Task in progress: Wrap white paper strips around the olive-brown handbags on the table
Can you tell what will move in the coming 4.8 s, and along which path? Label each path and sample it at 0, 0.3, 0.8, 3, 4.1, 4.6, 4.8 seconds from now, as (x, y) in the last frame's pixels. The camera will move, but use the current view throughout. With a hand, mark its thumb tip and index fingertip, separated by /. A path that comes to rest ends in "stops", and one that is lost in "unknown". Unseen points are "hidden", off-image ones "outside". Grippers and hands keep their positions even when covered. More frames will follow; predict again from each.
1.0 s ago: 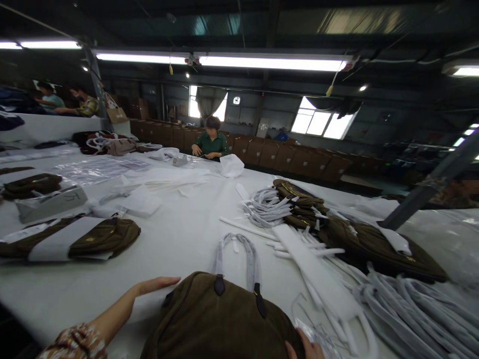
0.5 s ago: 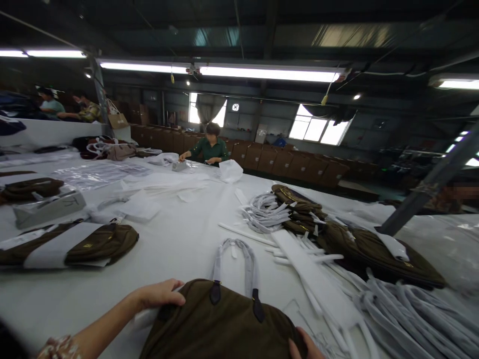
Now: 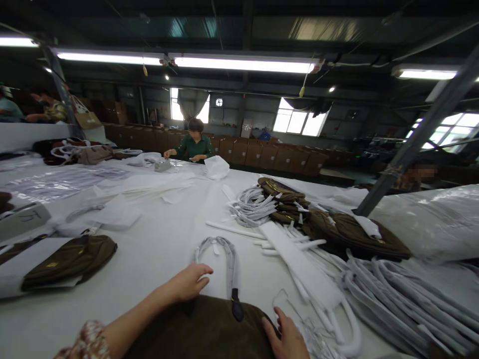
olive-brown handbag with wrapped handles: (206, 331) (207, 320) (213, 318) (217, 345) (212, 351) (212, 343) (212, 349)
left hand: (205, 277)/(211, 271) (217, 294)/(216, 269) (230, 293)/(227, 272) outside outside/(188, 351) (160, 357)/(175, 357) outside
right hand: (268, 316)/(273, 306) (239, 281)/(244, 281) (243, 283)/(242, 281) outside outside outside outside

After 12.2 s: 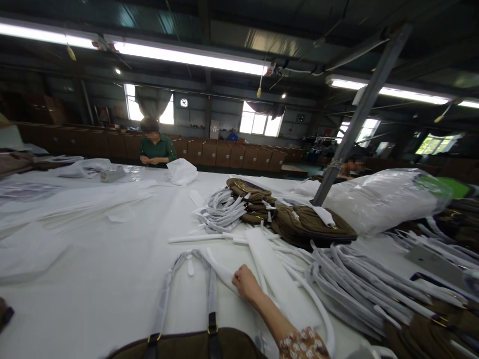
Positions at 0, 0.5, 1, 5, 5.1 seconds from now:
olive-brown handbag with wrapped handles: (183, 349) (183, 349) outside outside outside
long white paper strip: (222, 269) (218, 271) outside outside outside
right hand: (235, 279)/(236, 283) (236, 282)/(237, 289) outside outside outside

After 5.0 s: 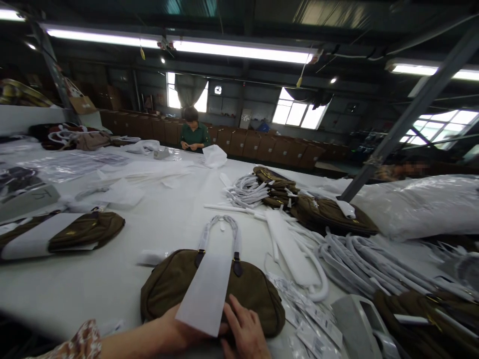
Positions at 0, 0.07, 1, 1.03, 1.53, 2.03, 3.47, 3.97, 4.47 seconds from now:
long white paper strip: (210, 284) (211, 275) (222, 235) (223, 231) (229, 237) (215, 311) (210, 315) (212, 309) (215, 305)
left hand: (210, 328)/(228, 325) (209, 331)/(229, 327) (204, 325)/(232, 323) (203, 325)/(232, 322) (199, 333)/(228, 326) (200, 334)/(207, 331) (177, 353)/(210, 302) (175, 332)/(212, 300) (178, 331)/(215, 306)
right hand: (229, 334)/(224, 304) (229, 332)/(226, 298) (226, 240)/(231, 238) (226, 239)/(229, 240) (230, 253)/(227, 252) (237, 323)/(222, 306) (217, 352)/(204, 325) outside/(204, 329) outside/(210, 339)

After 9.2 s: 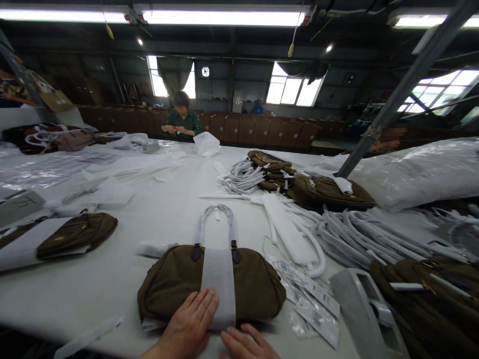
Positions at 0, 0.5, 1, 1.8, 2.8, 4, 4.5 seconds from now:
left hand: (200, 320)/(218, 297) (204, 318)/(218, 295) (211, 312)/(218, 295) (203, 318)/(218, 305) (205, 318)/(218, 303) (208, 296)/(206, 305) (214, 313)/(215, 289)
right hand: outside/(221, 349) outside/(220, 354) outside/(222, 352) (235, 320)/(225, 307) outside (225, 312)/(223, 290) (218, 322)/(215, 299)

